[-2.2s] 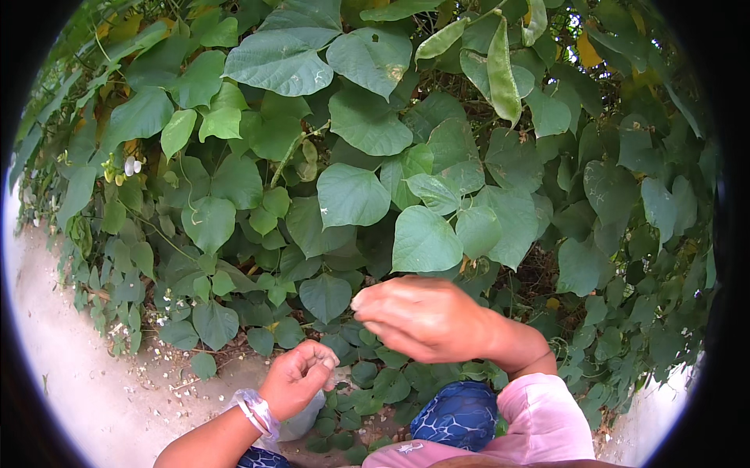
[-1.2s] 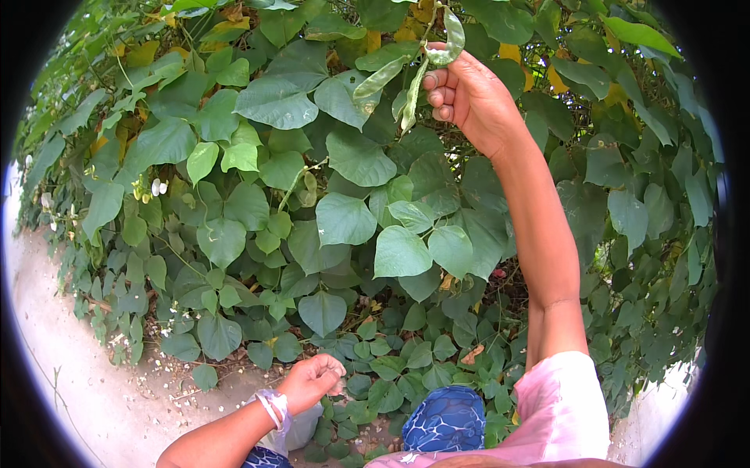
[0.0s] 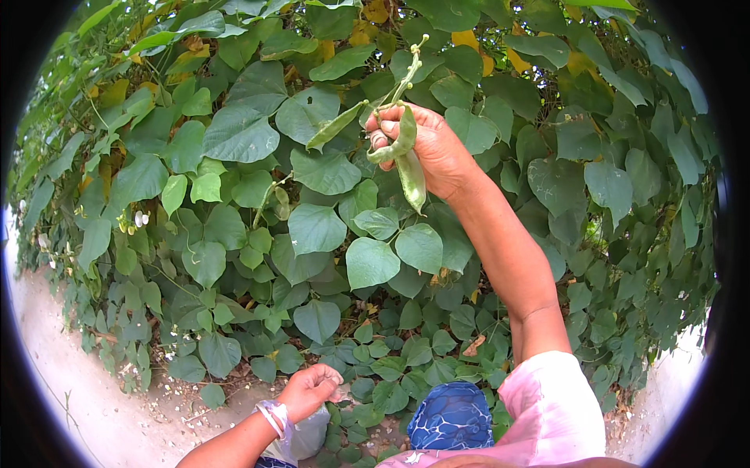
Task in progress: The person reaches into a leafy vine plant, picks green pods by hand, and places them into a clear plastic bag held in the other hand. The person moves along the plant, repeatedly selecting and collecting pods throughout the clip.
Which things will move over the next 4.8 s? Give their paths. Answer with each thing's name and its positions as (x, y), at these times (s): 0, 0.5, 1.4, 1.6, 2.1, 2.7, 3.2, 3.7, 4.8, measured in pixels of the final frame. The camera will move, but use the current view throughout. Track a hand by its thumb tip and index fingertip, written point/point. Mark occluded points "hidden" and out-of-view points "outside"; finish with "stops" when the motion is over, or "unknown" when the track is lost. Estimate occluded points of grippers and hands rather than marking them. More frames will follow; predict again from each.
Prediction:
clear plastic bag: (305, 436) (305, 436) (297, 427) (298, 422) (297, 409) (300, 409) stops
long flat green pod: (411, 177) (414, 193) (316, 358) (305, 372) hidden hidden hidden hidden hidden
left hand: (335, 382)/(339, 383) (334, 383)/(337, 385) (306, 364)/(304, 372) (289, 354)/(290, 363) (291, 359)/(292, 371) (300, 362)/(300, 373) (293, 363)/(295, 370) (301, 367)/(301, 372) (302, 380)/(303, 386)
right hand: (386, 122)/(376, 120) (392, 134)/(389, 127) (304, 330)/(293, 325) (296, 347)/(291, 345) (325, 386)/(319, 381) (381, 359)/(378, 354) (288, 307)/(282, 300) (309, 217)/(300, 222) (254, 325)/(254, 324)

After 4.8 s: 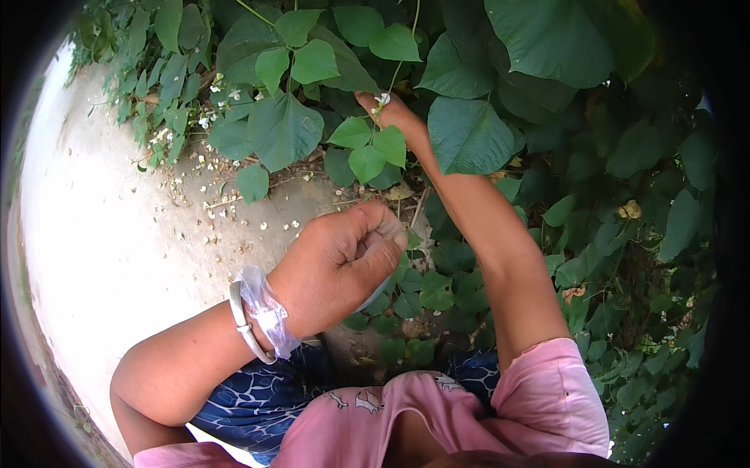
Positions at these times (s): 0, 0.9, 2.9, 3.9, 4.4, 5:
clear plastic bag: (373, 295) (348, 310) (337, 305) (330, 308) (328, 315) (345, 307)
left hand: (397, 246)/(391, 253) (413, 239)/(409, 240) (451, 225)/(448, 225) (454, 235)/(451, 234) (449, 240)/(445, 242) (441, 233)/(440, 233)

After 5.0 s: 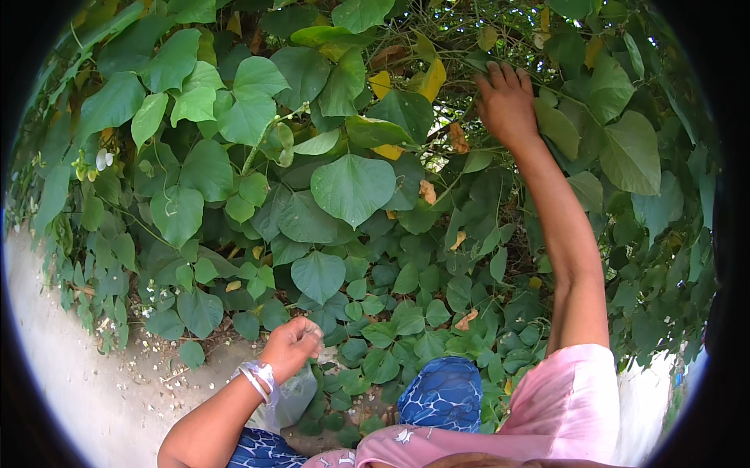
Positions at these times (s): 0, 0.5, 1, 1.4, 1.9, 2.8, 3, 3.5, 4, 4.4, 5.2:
clear plastic bag: (288, 398) (287, 398) (297, 389) (296, 389) (255, 393) (311, 374) (315, 373) (315, 383) (290, 387) (294, 384) (302, 388)
left hand: (317, 335)/(318, 336) (317, 338)/(318, 339) (316, 338)/(316, 342) (315, 348)/(313, 353) (326, 353)/(323, 358) (318, 350)/(313, 356) (313, 351)/(311, 358) (305, 347)/(303, 354) (272, 333)/(269, 339) (283, 332)/(280, 339) (296, 339)/(294, 344)

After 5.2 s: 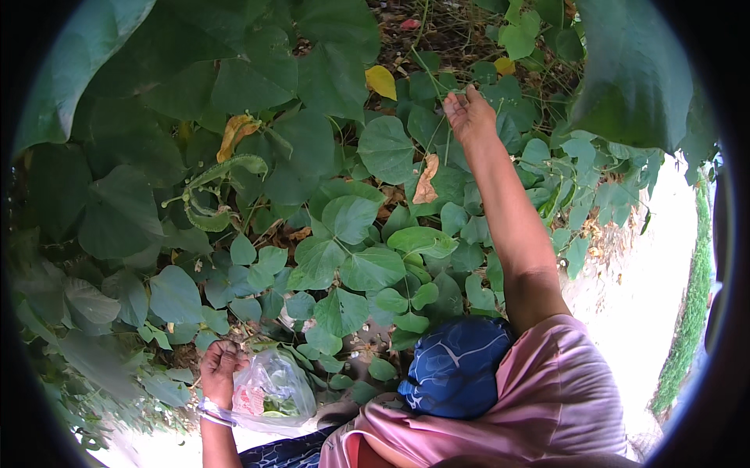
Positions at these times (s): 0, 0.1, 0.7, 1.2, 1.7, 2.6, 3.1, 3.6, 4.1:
clear plastic bag: (271, 392) (270, 391) (272, 389) (272, 389) (275, 391) (272, 427) (241, 433) (251, 425) (246, 406)
left hand: (231, 349)/(235, 353) (231, 348)/(235, 352) (236, 342)/(240, 346) (238, 344)/(242, 346) (242, 350)/(247, 353) (273, 391)/(276, 384) (284, 406)/(280, 400) (308, 423)/(305, 403) (303, 410)/(304, 377)
right hand: (469, 84)/(462, 92) (472, 78)/(465, 89) (466, 95)/(462, 101) (471, 102)/(466, 107) (451, 98)/(446, 100) (392, 294)/(375, 277) (312, 325)/(301, 312) (201, 409)/(190, 406) (106, 430)/(98, 421)

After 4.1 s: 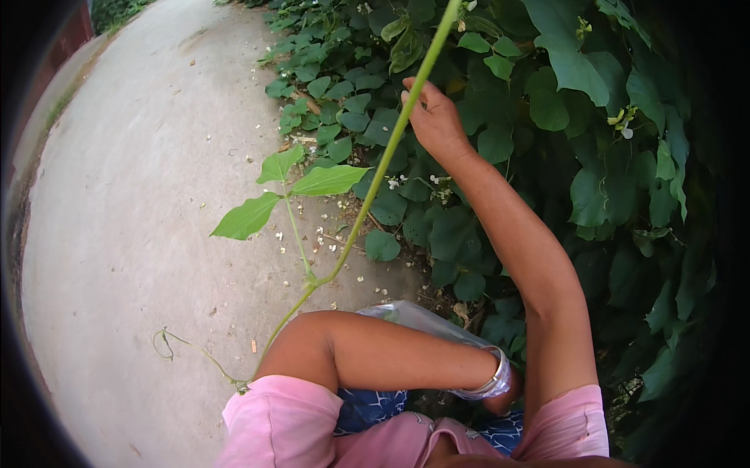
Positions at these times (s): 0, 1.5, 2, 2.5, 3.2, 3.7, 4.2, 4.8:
clear plastic bag: (416, 321) (374, 314) (428, 320) (418, 315) (419, 317) (426, 320) (421, 318) (402, 315)
bunch of green pods: (405, 50) (417, 121) (429, 118) (429, 106) (439, 69) (423, 66) (421, 80) (421, 105)
left hand: (501, 407)/(504, 397) (526, 400)/(535, 398) (529, 399)/(538, 398) (527, 395)/(535, 397) (529, 392)/(536, 395) (526, 396)/(540, 393) (522, 401)/(544, 390) (516, 405)/(539, 395)
right hand: (400, 97)/(401, 83) (422, 91)/(410, 88) (425, 86)/(411, 86) (420, 75)/(413, 70) (429, 21)/(428, 25) (403, 16)/(405, 27) (396, 29)/(394, 38) (394, 65)/(389, 70)

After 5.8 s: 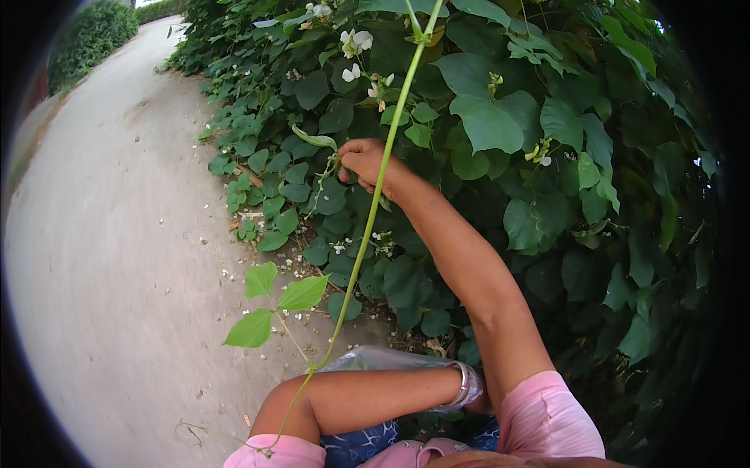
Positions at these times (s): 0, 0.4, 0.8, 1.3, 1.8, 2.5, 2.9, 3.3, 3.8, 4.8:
clear plastic bag: (381, 359) (376, 363) (379, 364) (392, 372) (366, 365) (417, 382) (424, 371) (427, 363) (423, 406) (431, 401)
bunch of green pods: (380, 197) (396, 204) (484, 332) (440, 396) hidden hidden hidden hidden hidden hidden
left hand: (510, 413)/(525, 400) (493, 410)/(489, 403) (457, 409)/(436, 405) (444, 415)/(426, 415) (457, 418)/(439, 420) (455, 434)/(460, 422) (484, 423)/(482, 411) (492, 413)/(489, 408) (483, 441)/(485, 432) (489, 426)/(484, 427)
right hand: (342, 160)/(336, 160) (368, 175)/(359, 168) (466, 316)/(454, 315) (398, 390)/(388, 393) (403, 393)/(388, 383) (492, 431)/(480, 419) (488, 428)/(482, 414) (496, 436)/(480, 424) (476, 448)/(463, 438) outside/(477, 456)

